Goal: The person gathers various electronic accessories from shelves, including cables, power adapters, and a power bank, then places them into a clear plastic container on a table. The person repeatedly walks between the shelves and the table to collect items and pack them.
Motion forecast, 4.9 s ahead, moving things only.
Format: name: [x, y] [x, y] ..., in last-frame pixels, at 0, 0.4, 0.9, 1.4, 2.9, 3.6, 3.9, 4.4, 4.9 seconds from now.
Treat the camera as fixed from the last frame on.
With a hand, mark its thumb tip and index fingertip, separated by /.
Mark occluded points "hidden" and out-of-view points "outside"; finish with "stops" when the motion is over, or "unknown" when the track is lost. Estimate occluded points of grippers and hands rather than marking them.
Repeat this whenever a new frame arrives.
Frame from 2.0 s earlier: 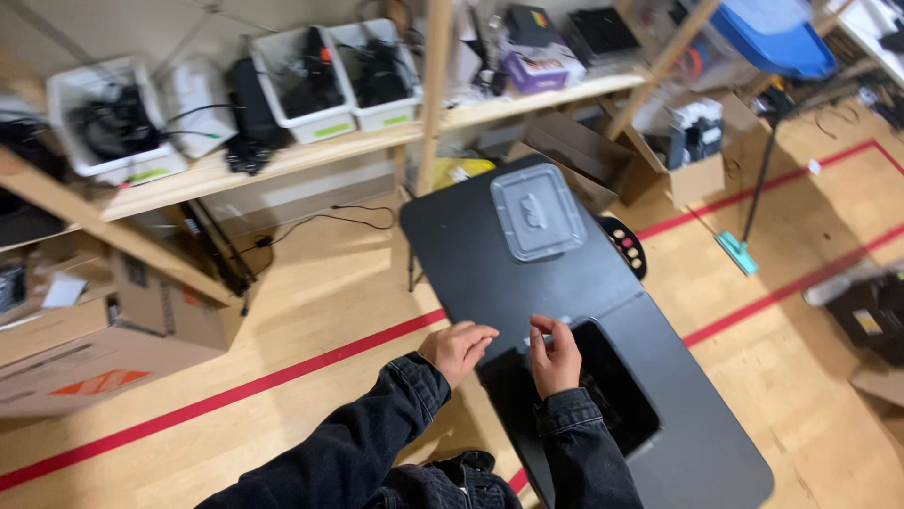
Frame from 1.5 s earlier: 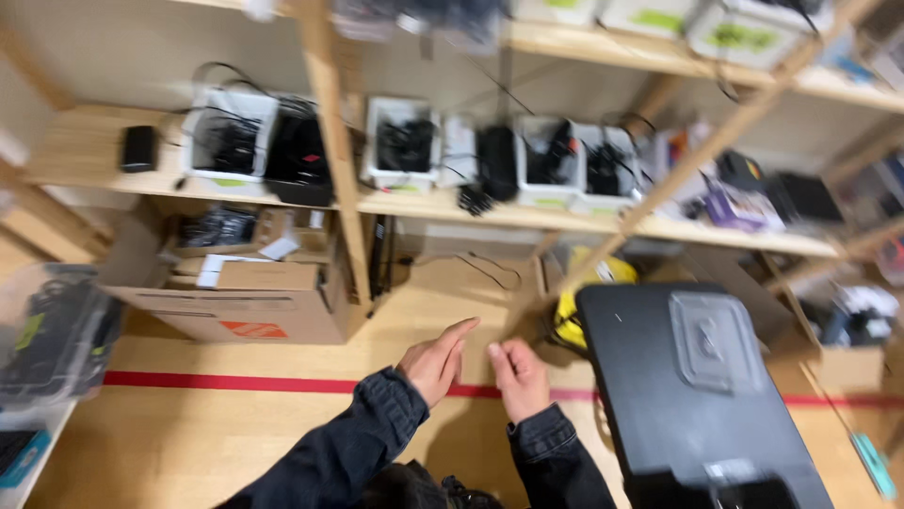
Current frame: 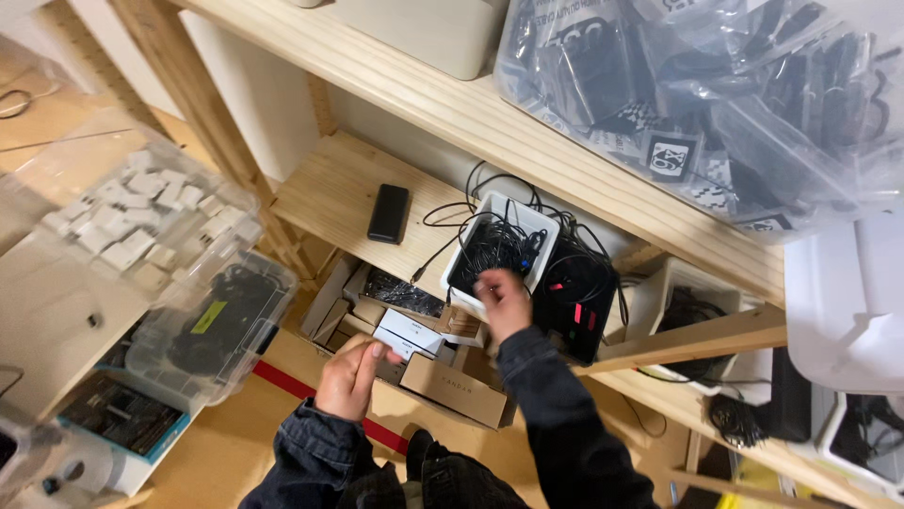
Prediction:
small coiled black cable: [530, 249] [549, 255] [532, 261] [517, 235] outside outside outside hidden hidden
left hand: [378, 346]/[397, 359] [377, 288]/[397, 291] [354, 269]/[371, 279] [387, 264]/[406, 253] outside outside outside outside unknown
right hand: [479, 285]/[481, 276] [535, 267]/[542, 265] [531, 258]/[550, 245] [518, 243]/[515, 233] outside outside outside unknown

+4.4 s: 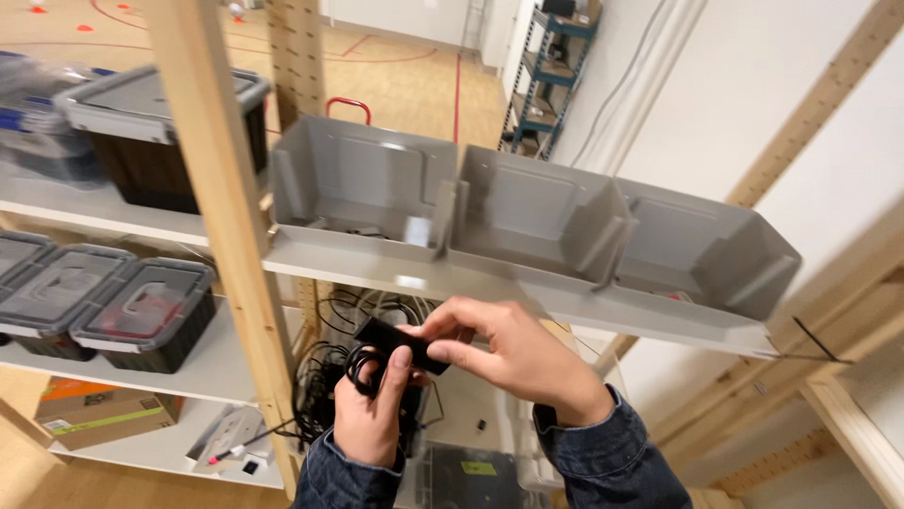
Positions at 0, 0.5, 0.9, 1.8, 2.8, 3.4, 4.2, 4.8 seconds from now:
small coiled black cable: [364, 370] [227, 329] [242, 306] [452, 410] [474, 424] [437, 417] [301, 425] [258, 425]
flat black rectangular device: [401, 346] [266, 313] [281, 297] [467, 422] [484, 430] [417, 431] [324, 432] [281, 428]
swivel USB flash drive with green label: hidden [333, 215] [342, 211] [476, 424] [490, 425] [418, 429] [317, 435] [274, 432]
white power adapter: hidden hidden hidden hidden [542, 416] [483, 422] [328, 464] [285, 457]
left hand: [402, 354]/[414, 342] [263, 318]/[285, 312] [278, 302]/[301, 292] [480, 431]/[477, 444] [504, 430]/[500, 434] [468, 417]/[459, 419] [325, 435]/[335, 434] [283, 429]/[293, 428]
right hand: [431, 351]/[420, 338] [329, 227]/[326, 213] [350, 216]/[352, 210] [479, 437]/[478, 429] [532, 425]/[541, 405] [475, 441]/[488, 403] [337, 429]/[346, 410] [380, 364]/[392, 345]

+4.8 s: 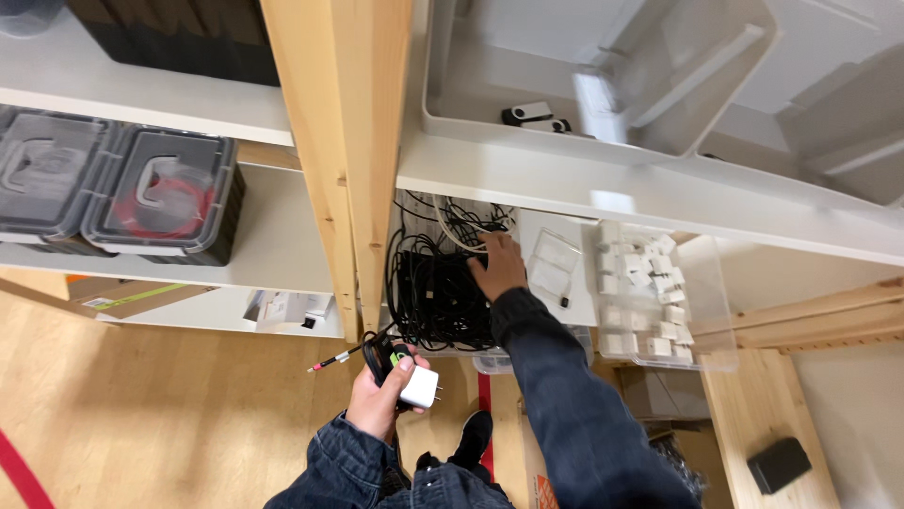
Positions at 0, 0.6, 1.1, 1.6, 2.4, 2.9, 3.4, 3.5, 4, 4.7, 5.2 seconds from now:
small coiled black cable: [377, 353] [382, 340] [374, 337] [389, 329] [480, 351] outside outside outside outside hidden hidden
flat black rectangular device: [400, 351] [406, 337] [398, 334] [411, 325] hidden hidden hidden hidden hidden hidden hidden
swivel USB flash drive with green label: [397, 359] [403, 342] [396, 341] [409, 333] [497, 361] outside outside outside outside hidden hidden
white power adapter: [418, 386] [423, 369] [416, 367] [429, 362] [513, 396] outside outside outside outside hidden hidden
coiled white cable: [463, 226] [477, 234] [472, 241] [490, 268] [534, 337] outside outside outside hidden hidden hidden
left hand: [409, 358]/[414, 352] [414, 343]/[421, 342] [407, 339]/[415, 340] [420, 334]/[431, 339] [513, 370]/[515, 368] outside outside outside outside unknown
right hand: [471, 259]/[481, 235] [498, 242]/[501, 228] [502, 256]/[503, 241] [534, 210]/[529, 209] [552, 388]/[547, 389] outside outside outside unknown

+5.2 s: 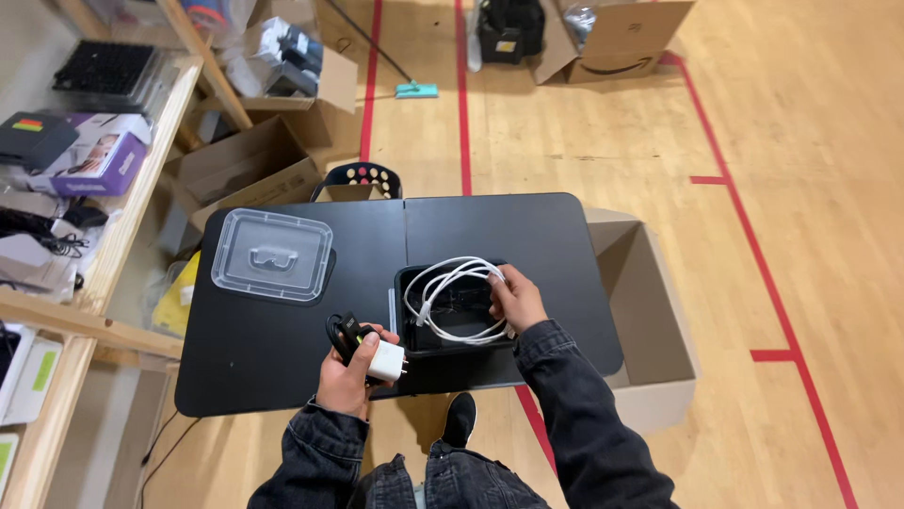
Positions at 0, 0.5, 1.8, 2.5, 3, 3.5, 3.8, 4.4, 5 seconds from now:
small coiled black cable: [342, 335] [372, 314] [407, 305] [388, 335] [390, 329] [408, 324] [413, 325] [430, 321] [427, 317]
flat black rectangular device: [362, 332] [389, 310] hidden hidden hidden hidden [425, 318] [443, 319] [434, 311]
swivel USB flash drive with green label: [360, 339] [389, 316] hidden [405, 337] [410, 327] [424, 326] [429, 335] [455, 320] hidden
white power adapter: [386, 361] [412, 336] [444, 316] [429, 313] [429, 311] [433, 303] stops
coiled white cable: [458, 300] [440, 323] stops
left hand: [374, 333]/[379, 332] [402, 308]/[401, 309] [436, 299]/[429, 310] [409, 340]/[404, 335] [413, 335]/[406, 326] [425, 329]/[424, 325] [430, 342]/[431, 327] [453, 325]/[448, 316] [436, 325]/[438, 320]
right hand: [492, 276]/[490, 285] [465, 299]/[469, 298] [441, 328]/[433, 299] [433, 315]/[437, 303] [439, 311]/[432, 301] [472, 293]/[467, 280] [482, 320]/[483, 320] [448, 311]/[443, 300] [490, 301]/[488, 295]

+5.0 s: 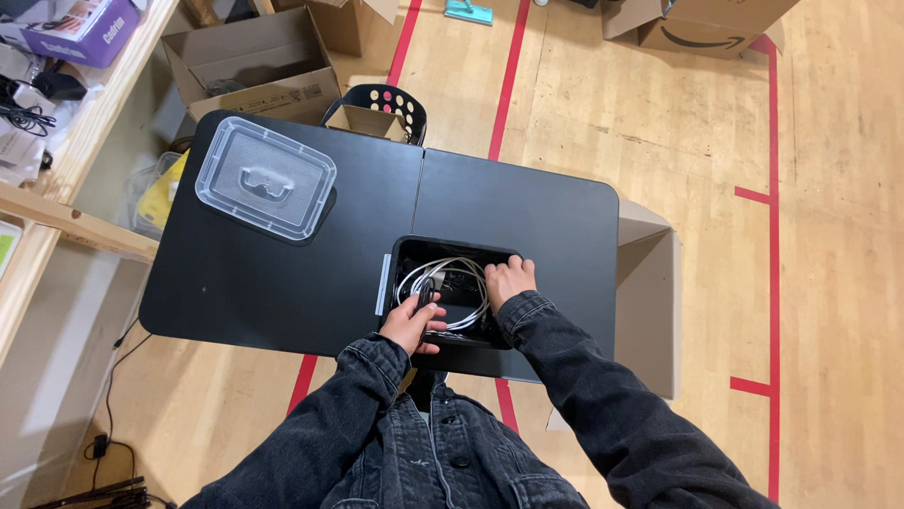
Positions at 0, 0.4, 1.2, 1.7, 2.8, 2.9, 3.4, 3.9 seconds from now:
left hand: [431, 305]/[435, 298] [448, 308]/[454, 300] [430, 325]/[430, 312] [387, 339]/[390, 325] outside outside outside outside
right hand: [495, 285]/[494, 278] [460, 289]/[451, 262] [489, 284]/[491, 288] [452, 284]/[461, 270] outside outside outside outside

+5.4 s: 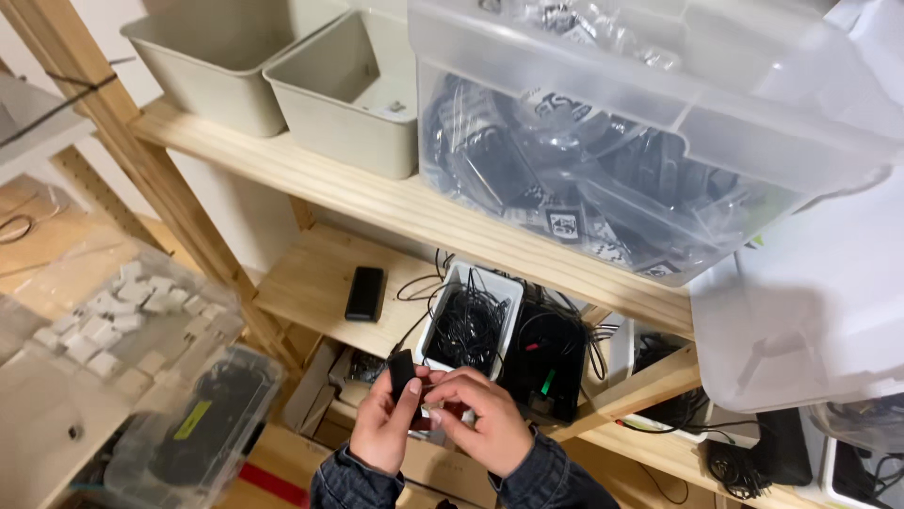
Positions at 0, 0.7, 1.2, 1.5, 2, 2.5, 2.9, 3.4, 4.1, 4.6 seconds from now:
small black adapter with red label: [401, 373] [283, 296] [273, 265] [283, 273] [276, 283] [254, 296] [260, 289] [216, 267] [173, 331] [152, 363]
USB cable in clear plastic bag: hidden outside [493, 14] [498, 16] [501, 23] [524, 3] outside [96, 113] [259, 279] [248, 339]
left hand: [416, 383]/[427, 369] [308, 305]/[333, 302] [291, 277]/[321, 273] [301, 286]/[330, 283] [292, 295]/[323, 295] [294, 297]/[323, 312] [306, 293]/[330, 301] [268, 286]/[292, 229] [264, 299]/[259, 290] [193, 360]/[207, 346]
right hand: [435, 408]/[427, 401] outside [495, 44]/[522, 75] [492, 52]/[521, 74] [533, 58]/[521, 66] outside outside outside [282, 210]/[294, 215] [354, 315]/[369, 311]

